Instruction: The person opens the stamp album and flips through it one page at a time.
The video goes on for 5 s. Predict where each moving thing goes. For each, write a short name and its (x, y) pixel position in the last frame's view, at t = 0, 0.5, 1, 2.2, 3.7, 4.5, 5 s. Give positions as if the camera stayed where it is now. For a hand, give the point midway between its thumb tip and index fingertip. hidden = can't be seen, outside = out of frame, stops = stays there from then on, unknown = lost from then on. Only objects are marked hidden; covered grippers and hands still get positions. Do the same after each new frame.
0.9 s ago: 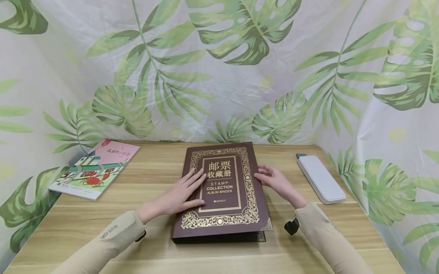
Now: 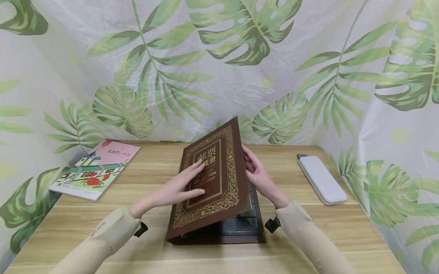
brown stamp album binder: (214, 190) (209, 194) (208, 196) (196, 194) (197, 197) (203, 200) (204, 202)
left hand: (196, 176) (195, 143) (195, 133) (153, 130) (115, 156) (118, 183) (130, 188)
right hand: (230, 155) (202, 151) (191, 151) (229, 172) (247, 173) (253, 173) (253, 173)

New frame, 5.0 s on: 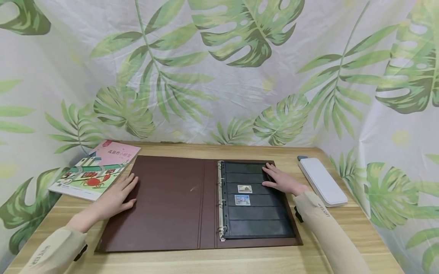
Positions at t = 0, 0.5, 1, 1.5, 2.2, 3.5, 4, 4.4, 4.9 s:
left hand: (131, 189) (142, 192) stops

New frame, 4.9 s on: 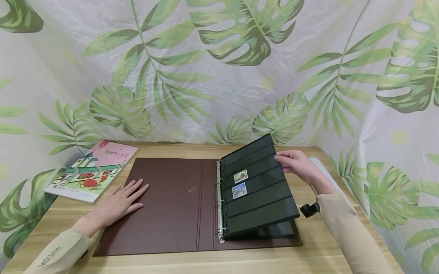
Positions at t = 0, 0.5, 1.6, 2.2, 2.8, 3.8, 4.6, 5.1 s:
left hand: (140, 195) (145, 187) (217, 155) (195, 150) (155, 171) (147, 189) (157, 195) (160, 198)
right hand: (265, 157) (253, 147) (216, 145) (209, 160) (240, 170) (254, 175) stops

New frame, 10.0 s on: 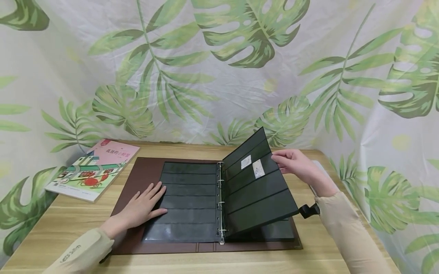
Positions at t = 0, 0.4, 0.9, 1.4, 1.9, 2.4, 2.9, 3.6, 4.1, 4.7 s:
left hand: (160, 198) (168, 189) (218, 167) (213, 154) (183, 154) (155, 172) (148, 185) (151, 195) (159, 195) (163, 200)
right hand: (262, 156) (250, 151) (230, 147) (213, 157) (216, 163) (243, 167) (253, 172) stops

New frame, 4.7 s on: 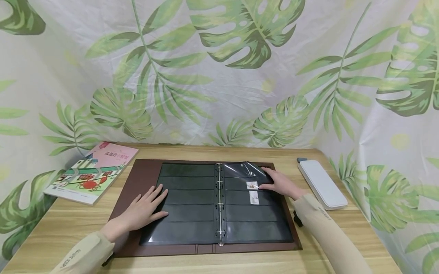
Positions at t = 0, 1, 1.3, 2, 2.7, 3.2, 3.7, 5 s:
right hand: (252, 175) (265, 178) (272, 183) (268, 170) (260, 159) (255, 154) (246, 150) (210, 159)

